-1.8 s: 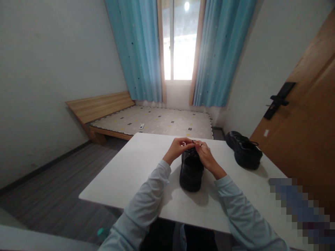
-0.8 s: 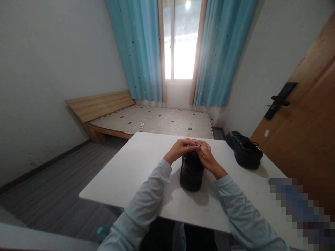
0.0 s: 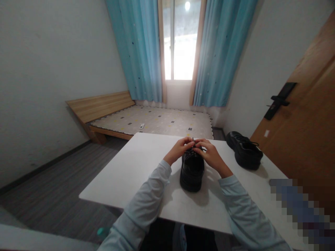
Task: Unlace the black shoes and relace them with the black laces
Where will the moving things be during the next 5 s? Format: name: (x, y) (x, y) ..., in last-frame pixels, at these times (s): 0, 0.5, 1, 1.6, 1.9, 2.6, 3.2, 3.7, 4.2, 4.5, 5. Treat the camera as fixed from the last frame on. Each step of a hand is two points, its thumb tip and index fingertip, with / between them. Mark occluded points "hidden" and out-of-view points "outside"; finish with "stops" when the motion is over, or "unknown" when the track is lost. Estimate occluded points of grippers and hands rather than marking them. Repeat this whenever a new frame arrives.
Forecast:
black shoe: (192, 167) (192, 167) (191, 167) (192, 167) (192, 167) (192, 156) (191, 165) (192, 165) (197, 173) (192, 168) (193, 168)
black shoelace: (194, 146) (195, 146) (193, 144) (196, 145) (196, 143) (211, 163) (202, 170) (203, 171) (208, 154) (188, 140) (181, 142)
left hand: (196, 143)/(193, 146) (197, 147)/(195, 147) (196, 143)/(192, 144) (199, 141)/(195, 142) (198, 139)/(195, 139) (207, 165)/(213, 168) (214, 188)/(221, 196) (219, 194)/(222, 203) (205, 155)/(208, 157) (186, 125)/(184, 128) (172, 131)/(171, 133)
right hand: (193, 148)/(193, 149) (194, 147)/(196, 151) (189, 156)/(192, 145) stops

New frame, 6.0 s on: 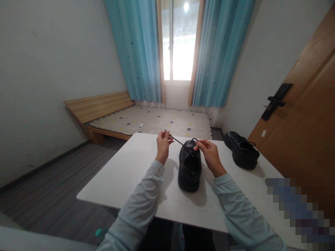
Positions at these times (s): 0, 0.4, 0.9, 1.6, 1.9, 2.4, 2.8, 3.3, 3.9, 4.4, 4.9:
black shoelace: (186, 144) (186, 142) (188, 143) (188, 146) (190, 147) stops
left hand: (170, 131)/(169, 133) (173, 130)/(171, 132) (182, 136)/(181, 137) (186, 141)/(185, 141) (191, 148)/(191, 149) (194, 152)/(191, 152) (193, 151)/(193, 149) (192, 150)/(193, 149) (194, 151)/(189, 151) (192, 147)/(183, 153) (184, 137)/(186, 142)
right hand: (196, 142)/(196, 143) (191, 148)/(188, 148) (186, 151)/(186, 151) (191, 145)/(190, 148) (192, 145)/(191, 147) (192, 146)/(192, 147) (192, 145)/(191, 145) (193, 144)/(192, 144) (195, 144)/(194, 145) (199, 142)/(199, 145) (203, 139)/(202, 143)

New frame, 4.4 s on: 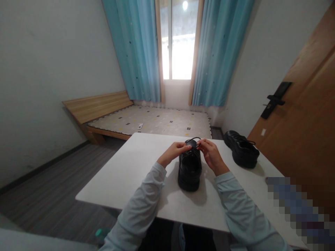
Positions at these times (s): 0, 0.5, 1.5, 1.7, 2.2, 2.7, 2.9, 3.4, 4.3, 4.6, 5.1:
black shoelace: (193, 145) (192, 144) (190, 150) (190, 150) (190, 150) (191, 150) (191, 150) (192, 152) (192, 154) (191, 152) (191, 150)
left hand: (193, 146)/(184, 152) (184, 137)/(186, 141) (177, 133)/(177, 140) (178, 134)/(177, 141) (182, 136)/(179, 143) (191, 147)/(186, 143) (192, 153)/(189, 148) (190, 153)/(188, 153) (188, 153)/(187, 153) (184, 155)/(186, 153) (183, 154)/(185, 152)
right hand: (199, 141)/(199, 144) (203, 138)/(202, 143) (204, 139)/(205, 143) (203, 140)/(203, 144) (201, 142)/(203, 145) (199, 141)/(202, 140) (193, 148)/(197, 150) (194, 153)/(199, 155) (194, 158)/(189, 158) (193, 154)/(189, 155) (193, 151)/(189, 152)

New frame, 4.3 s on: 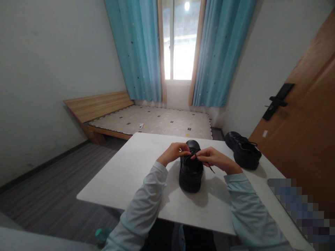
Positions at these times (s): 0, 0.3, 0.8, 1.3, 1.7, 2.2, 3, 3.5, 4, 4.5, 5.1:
right hand: (197, 159)/(191, 159) (196, 155)/(191, 156) (196, 152)/(191, 153) (197, 150)/(191, 151) (197, 148)/(193, 152) (195, 150)/(192, 154) (194, 150)/(191, 149) (196, 151)/(193, 151) (196, 152)/(197, 154) (198, 150)/(200, 152) (201, 152)/(204, 155)

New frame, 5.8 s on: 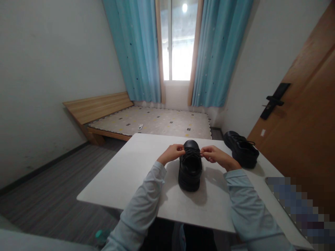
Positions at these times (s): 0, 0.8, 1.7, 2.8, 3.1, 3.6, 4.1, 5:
black shoe: (190, 167) (190, 167) (190, 167) (190, 167) (190, 166) (190, 166) (195, 162) (216, 143)
black shoelace: (193, 153) (192, 153) (192, 152) (217, 134) stops
left hand: (184, 152)/(183, 155) (183, 153)/(182, 156) (184, 152)/(182, 155) (183, 149)/(182, 152) (183, 149)/(182, 152) (179, 151)/(179, 152) (178, 152)/(178, 153) (177, 153)/(178, 153)
right hand: (200, 155)/(202, 157) (201, 157)/(204, 159) (201, 157)/(203, 158) (193, 157)/(192, 159) (186, 172)/(188, 170) (184, 179)/(186, 175) (193, 168)/(195, 165) (216, 145)/(218, 142)

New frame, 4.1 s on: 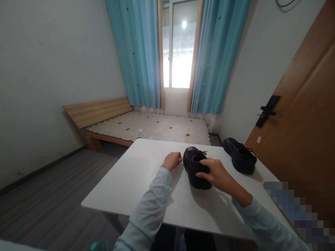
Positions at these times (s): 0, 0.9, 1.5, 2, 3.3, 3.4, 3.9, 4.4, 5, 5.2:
black shoe: (197, 168) (217, 149) (220, 153) (221, 153) (221, 154) (221, 154) (221, 154) (221, 154) stops
right hand: (197, 174)/(199, 171) (217, 151)/(218, 149) (220, 154)/(221, 152) (222, 156)/(223, 151) (220, 150)/(223, 152) (221, 149)/(224, 151) (223, 145)/(225, 148) (222, 160)/(223, 154) (224, 158)/(222, 150) (222, 155)/(220, 148)

